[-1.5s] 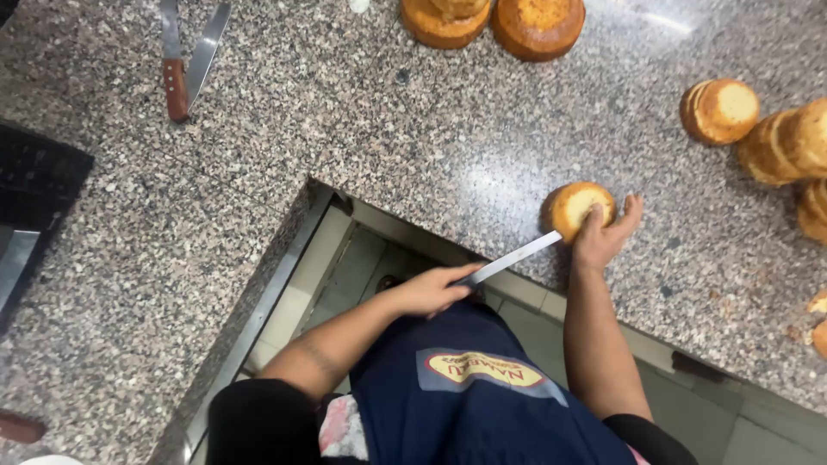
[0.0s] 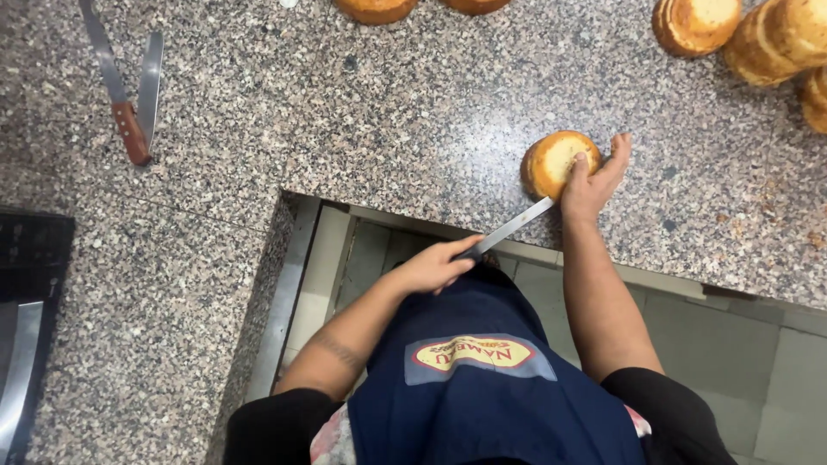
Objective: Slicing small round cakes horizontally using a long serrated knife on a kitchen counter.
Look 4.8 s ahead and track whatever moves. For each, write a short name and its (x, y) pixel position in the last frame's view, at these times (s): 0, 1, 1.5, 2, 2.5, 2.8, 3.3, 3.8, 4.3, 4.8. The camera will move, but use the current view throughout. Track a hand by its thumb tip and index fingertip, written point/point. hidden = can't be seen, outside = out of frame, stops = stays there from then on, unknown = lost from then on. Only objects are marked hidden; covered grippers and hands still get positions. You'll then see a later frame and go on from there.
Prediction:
long serrated knife with black handle: (532, 213) (535, 219) (493, 241) (432, 209) (399, 203) (419, 199) (471, 228) (434, 207) (408, 211) (413, 190)
domed top layer of round cake: (566, 163) (560, 164) (558, 163) (560, 175) (576, 162) (575, 90) (575, 90) (575, 90) (597, 89) (583, 100)
thick base of round cake: (553, 172) (552, 172) (550, 171) (525, 188) stops
left hand: (470, 265)/(484, 235) (465, 274)/(481, 244) (424, 291)/(443, 263) (371, 296)/(383, 264) (366, 294)/(368, 259) (369, 306)/(378, 284) (412, 284)/(422, 281) (397, 285)/(405, 280) (384, 293)/(390, 282) (388, 272)/(390, 257)
right hand: (583, 157)/(620, 136) (589, 156)/(627, 137) (597, 155)/(622, 137) (576, 155)/(594, 136) (604, 143)/(594, 131) (634, 111)/(632, 113) (631, 139)/(643, 120) (607, 132)/(614, 95) (611, 111)/(607, 90) (589, 128)/(592, 109)

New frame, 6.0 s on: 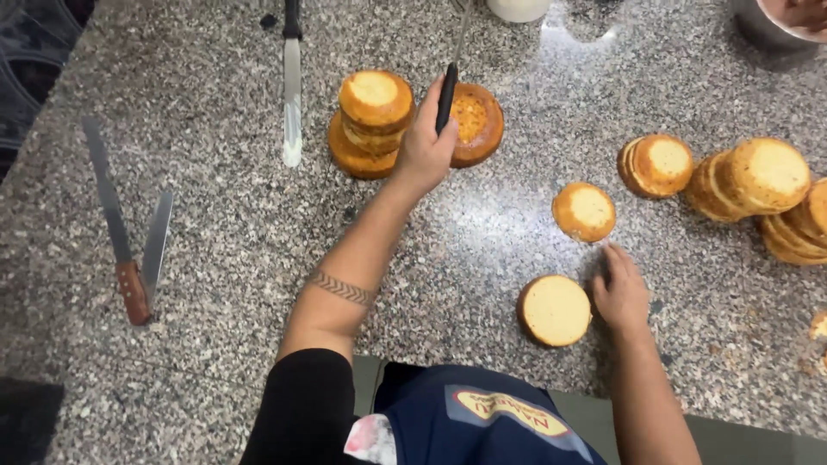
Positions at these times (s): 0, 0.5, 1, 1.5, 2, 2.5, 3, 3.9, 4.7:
long serrated knife with black handle: (459, 36) outside outside (66, 56) (421, 190) (506, 330) (589, 319) (572, 320) (548, 313)
left hand: (452, 120)/(440, 74) (436, 80)/(422, 32) (446, 77)/(428, 26) outside/(282, 33) (448, 210)/(443, 211) (486, 399)/(476, 386) (539, 389)/(542, 355) (539, 403)/(538, 384) (531, 394)/(519, 366)
right hand: (596, 271)/(604, 242) (660, 309)/(691, 295) (668, 336)/(688, 330) (679, 353)/(698, 340) (648, 300)/(658, 276) (663, 277)/(671, 262) (673, 274)/(664, 264) (778, 267)/(763, 263) (702, 279)/(694, 264)

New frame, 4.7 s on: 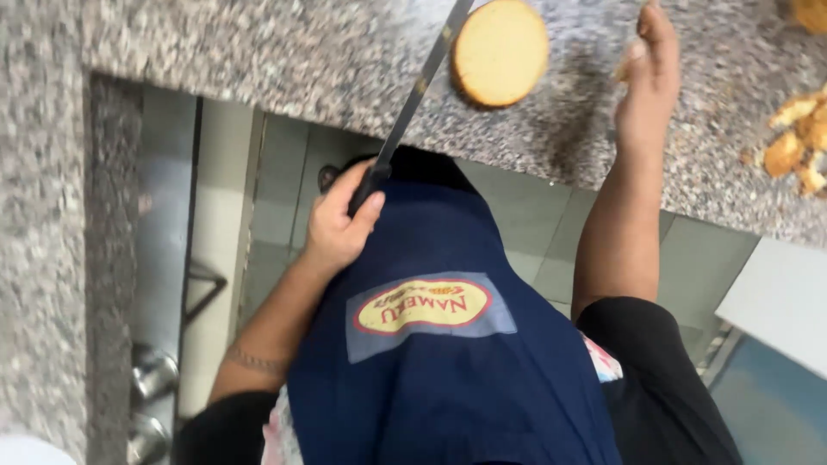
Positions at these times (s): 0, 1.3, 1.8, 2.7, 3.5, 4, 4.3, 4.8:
long serrated knife with black handle: (423, 83) (390, 94) (390, 101) (371, 136) (417, 57) (428, 59) (385, 126) (395, 126)
thick base of round cake: (499, 53) (492, 35) (503, 39) (502, 33) (493, 26) (503, 25) (496, 36) (494, 42)
left hand: (379, 194)/(372, 157) (358, 175)/(354, 138) (352, 178)/(354, 141) (316, 214)/(323, 180) (367, 142)/(374, 106) (378, 127)/(385, 92) (324, 192)/(335, 160) (339, 191)/(349, 158)
right hand: (651, 43)/(653, 14) (465, 75)/(499, 6) (498, 19)/outside (512, 4)/outside (518, 8)/outside (552, 13)/outside (547, 17)/outside (549, 7)/outside

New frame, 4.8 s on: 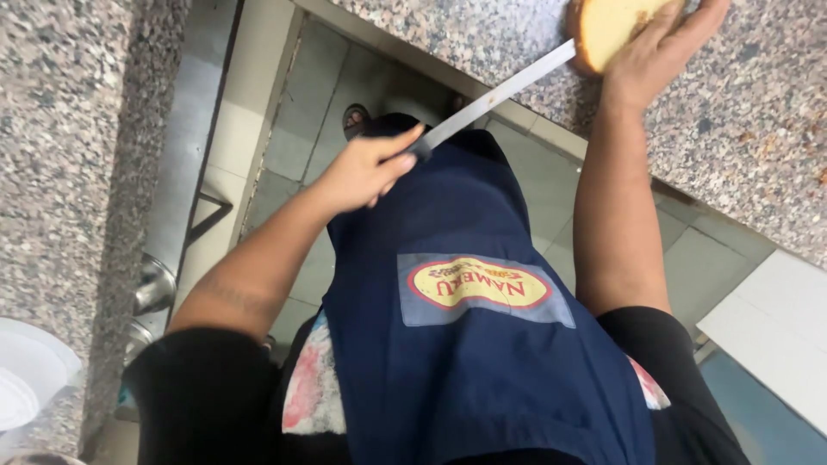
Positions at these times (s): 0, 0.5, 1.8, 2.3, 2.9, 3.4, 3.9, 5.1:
long serrated knife with black handle: (496, 97) (505, 99) (594, 95) (588, 118) (545, 133) (483, 167) outside (504, 3)
domed top layer of round cake: hidden hidden hidden outside outside outside hidden (747, 74)
thick base of round cake: (618, 26) (611, 35) hidden (740, 77) (741, 85) (756, 86) stops
left hand: (418, 155)/(434, 120) (426, 153)/(441, 120) (507, 134)/(522, 104) (503, 158)/(516, 128) (450, 175)/(464, 144) (374, 187)/(390, 162) (528, 17)/outside (429, 105)/(424, 64)

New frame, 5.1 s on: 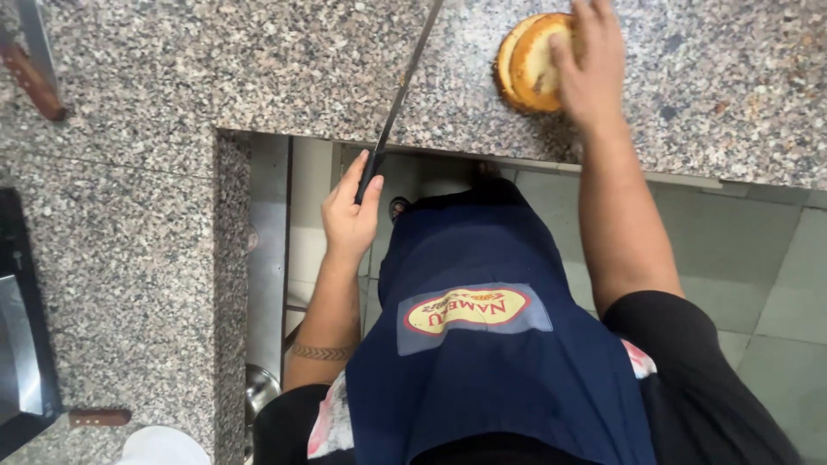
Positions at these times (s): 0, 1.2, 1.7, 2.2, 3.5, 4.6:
long serrated knife with black handle: (402, 90) (412, 80) (400, 115) (472, 70) outside (447, 20)
domed top layer of round cake: (549, 62) (588, 43) hidden hidden hidden hidden
thick base of round cake: (527, 65) (579, 24) hidden hidden hidden hidden
left hand: (378, 178)/(363, 152) (394, 176)/(380, 163) (402, 215)/(387, 209) (453, 142)/(444, 109) (437, 86)/(424, 54) (437, 109)/(426, 80)
right hand: (555, 40)/(581, 1) (569, 48)/outside unknown

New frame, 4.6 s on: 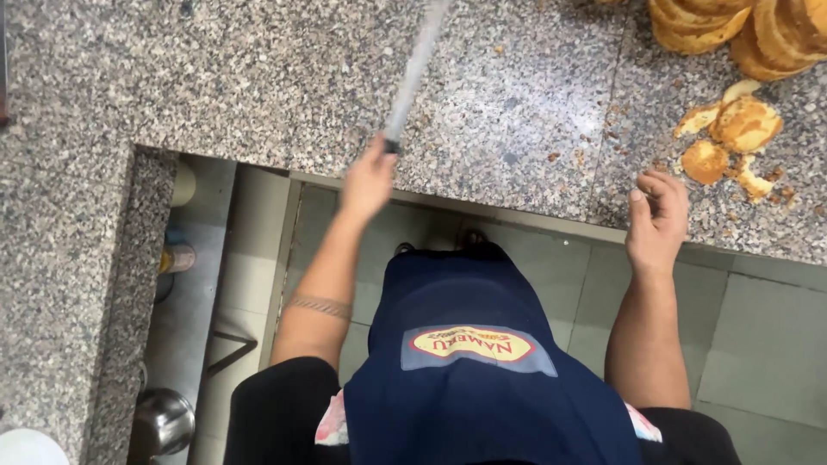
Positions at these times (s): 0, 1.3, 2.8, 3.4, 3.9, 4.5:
long serrated knife with black handle: (410, 84) (476, 119) (384, 131) (437, 113) (489, 107) hidden
left hand: (395, 159)/(388, 132) (431, 199)/(433, 166) (367, 220)/(359, 193) (405, 181)/(399, 154) (422, 196)/(430, 163) (306, 227)/(292, 209)
right hand: (634, 190)/(641, 179) (581, 154)/(580, 147) (657, 154)/(692, 108) (656, 133)/(693, 96) (642, 140)/(675, 96) (604, 121)/(623, 89)

